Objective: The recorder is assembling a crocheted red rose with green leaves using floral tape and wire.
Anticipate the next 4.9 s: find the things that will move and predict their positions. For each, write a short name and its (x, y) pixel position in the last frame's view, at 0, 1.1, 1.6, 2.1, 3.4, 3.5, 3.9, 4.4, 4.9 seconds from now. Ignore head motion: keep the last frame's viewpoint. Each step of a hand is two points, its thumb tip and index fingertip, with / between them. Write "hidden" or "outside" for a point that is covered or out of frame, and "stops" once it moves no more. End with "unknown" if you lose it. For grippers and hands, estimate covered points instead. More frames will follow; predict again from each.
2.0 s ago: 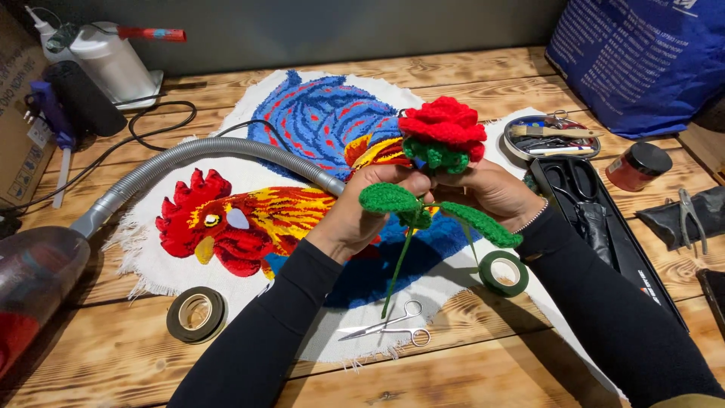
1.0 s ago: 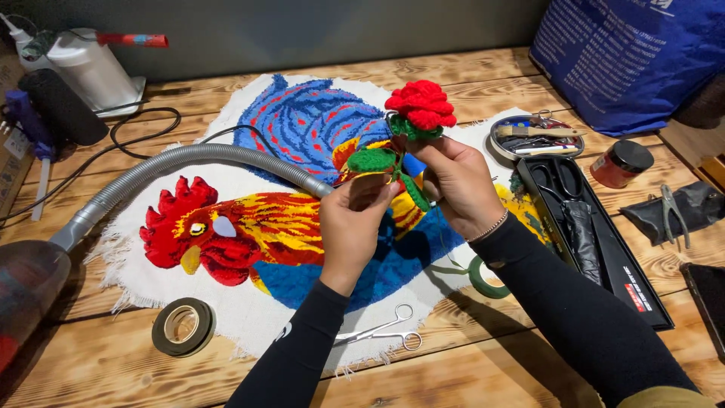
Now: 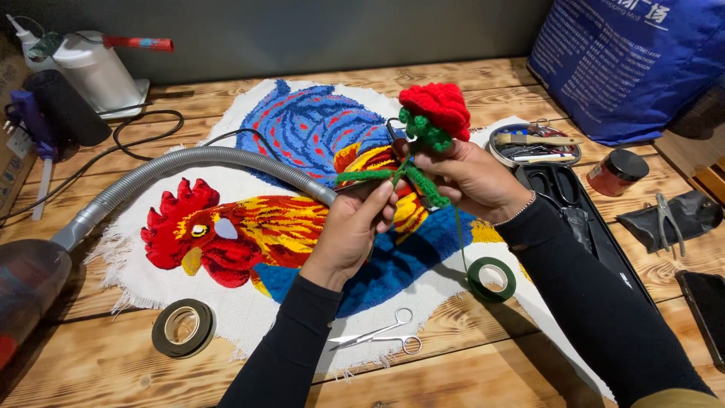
left hand: (386, 186)/(400, 187) (390, 190)/(406, 192) (392, 203)/(395, 190) (388, 195)/(403, 197) (397, 200)/(411, 208) (397, 201)/(414, 201) (393, 200)/(405, 200) (398, 201)/(409, 204) (390, 202)/(402, 204)
right hand: (420, 159)/(404, 152) (425, 165)/(407, 154) (420, 170)/(412, 163) (424, 171)/(414, 165) (425, 177)/(416, 179) (425, 174)/(419, 177) (427, 178)/(416, 179) (420, 178)/(414, 180) (427, 186)/(421, 189)

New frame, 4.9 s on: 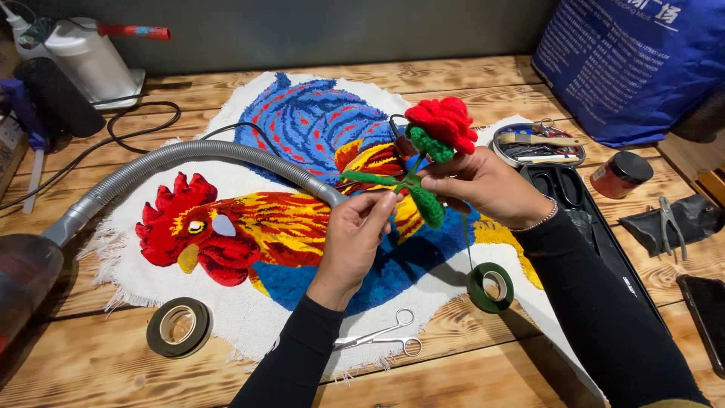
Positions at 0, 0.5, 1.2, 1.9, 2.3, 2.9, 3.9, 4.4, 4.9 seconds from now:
crocheted red rose with green leaves and stem: (428, 153) (430, 153) (418, 148) (432, 161) (429, 154) (412, 165) (381, 217) (370, 213) (368, 208)
green floral tape roll: (491, 287) (469, 288) (467, 285) (465, 285) (461, 287) (454, 284) stops
left hand: (391, 199)/(403, 201) (389, 200)/(405, 205) (390, 203)/(396, 194) (385, 210)/(398, 216) (389, 209)/(402, 223) (380, 223)/(392, 225) (381, 233)/(390, 221) (381, 233)/(387, 217) (379, 228)/(380, 203)
right hand: (429, 184)/(422, 186) (419, 190)/(403, 182) (414, 179)/(409, 177) (425, 193)/(415, 156) (421, 195)/(411, 191) (419, 194)/(411, 198) (405, 246)/(403, 253) (401, 239)/(389, 225) (404, 241)/(399, 244)

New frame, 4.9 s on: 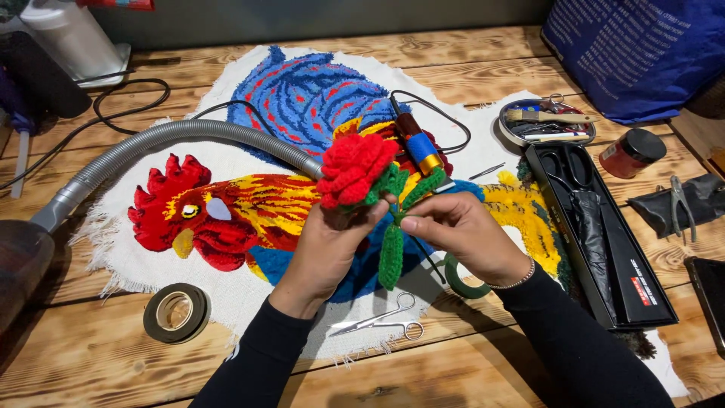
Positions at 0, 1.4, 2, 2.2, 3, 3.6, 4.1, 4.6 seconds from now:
crocheted red rose with green leaves and stem: (372, 190) (383, 190) (381, 182) (376, 178) (379, 181) (390, 195) (384, 194) (382, 191)
left hand: (384, 212)/(384, 185) (384, 214)/(391, 193) (380, 213)/(388, 199) (376, 212)/(385, 197) (374, 207)/(380, 197) (384, 220)/(394, 208) (386, 220)/(395, 205) (379, 221)/(388, 203)
right hand: (410, 225)/(404, 229) (418, 198)/(402, 197) (404, 190)/(392, 193) (403, 200)/(392, 195) (406, 233)/(411, 224) (413, 211)/(401, 210) (404, 221)/(387, 211) (401, 224)/(394, 229)

